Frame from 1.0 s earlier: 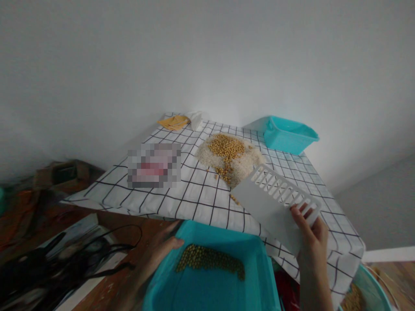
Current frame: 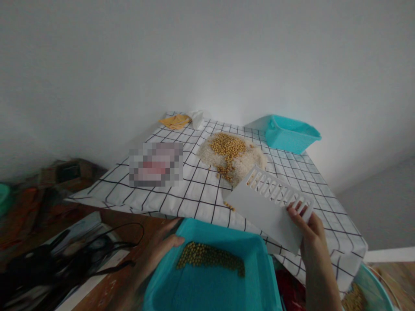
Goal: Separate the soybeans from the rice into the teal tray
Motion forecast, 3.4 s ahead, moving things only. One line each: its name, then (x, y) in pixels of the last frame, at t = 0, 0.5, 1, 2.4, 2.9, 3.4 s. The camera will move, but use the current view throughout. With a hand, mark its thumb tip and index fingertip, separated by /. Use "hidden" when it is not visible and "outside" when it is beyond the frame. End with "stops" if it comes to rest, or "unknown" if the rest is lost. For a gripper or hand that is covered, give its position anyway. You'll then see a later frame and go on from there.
white slotted plastic scraper: (270, 206) (269, 210) (268, 216) (294, 194) (275, 184) (255, 172)
small clump of soybeans: (230, 206) (226, 213) (223, 230) hidden hidden hidden
right hand: (289, 208)/(288, 208) (289, 211)/(286, 210) (289, 215)/(286, 212) (313, 200)/(307, 195) (294, 185)/(291, 185) (270, 174)/(266, 174)

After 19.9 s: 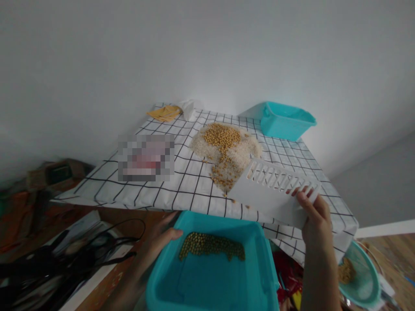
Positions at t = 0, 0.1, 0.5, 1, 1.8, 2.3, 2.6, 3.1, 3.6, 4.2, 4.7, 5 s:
white slotted plastic scraper: (274, 192) (273, 193) (261, 193) (283, 178) (265, 179) (265, 183) (277, 185) (287, 207) (290, 194) (288, 194) (284, 197) (284, 199)
teal tray with soybeans: hidden hidden (212, 264) (210, 262) (210, 262) (212, 264) (220, 264) (219, 263) (215, 263) (214, 261) stops
right hand: (298, 193)/(296, 196) (298, 192)/(296, 195) (286, 193)/(283, 195) (305, 181)/(302, 182) (288, 182)/(283, 183) (289, 186)/(284, 186) (303, 190)/(300, 193) (314, 204)/(312, 206) (314, 196)/(312, 198) (313, 196)/(311, 199) (311, 199)/(308, 200) (312, 201)/(310, 203)

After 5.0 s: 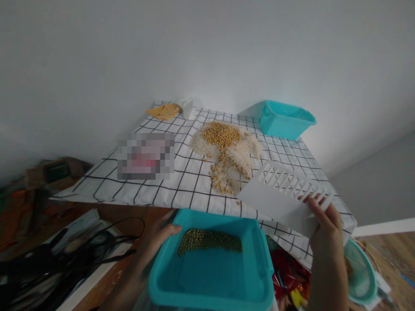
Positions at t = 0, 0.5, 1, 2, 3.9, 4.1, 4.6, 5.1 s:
white slotted plastic scraper: (283, 197) (286, 200) (311, 192) (301, 194) (279, 194) (277, 194) (278, 194) (278, 198)
right hand: (310, 199)/(308, 201) (313, 203)/(310, 203) (332, 198)/(331, 199) (325, 199)/(322, 200) (304, 198)/(300, 198) (304, 198)/(300, 199) (304, 198)/(300, 199) (303, 202)/(299, 202)

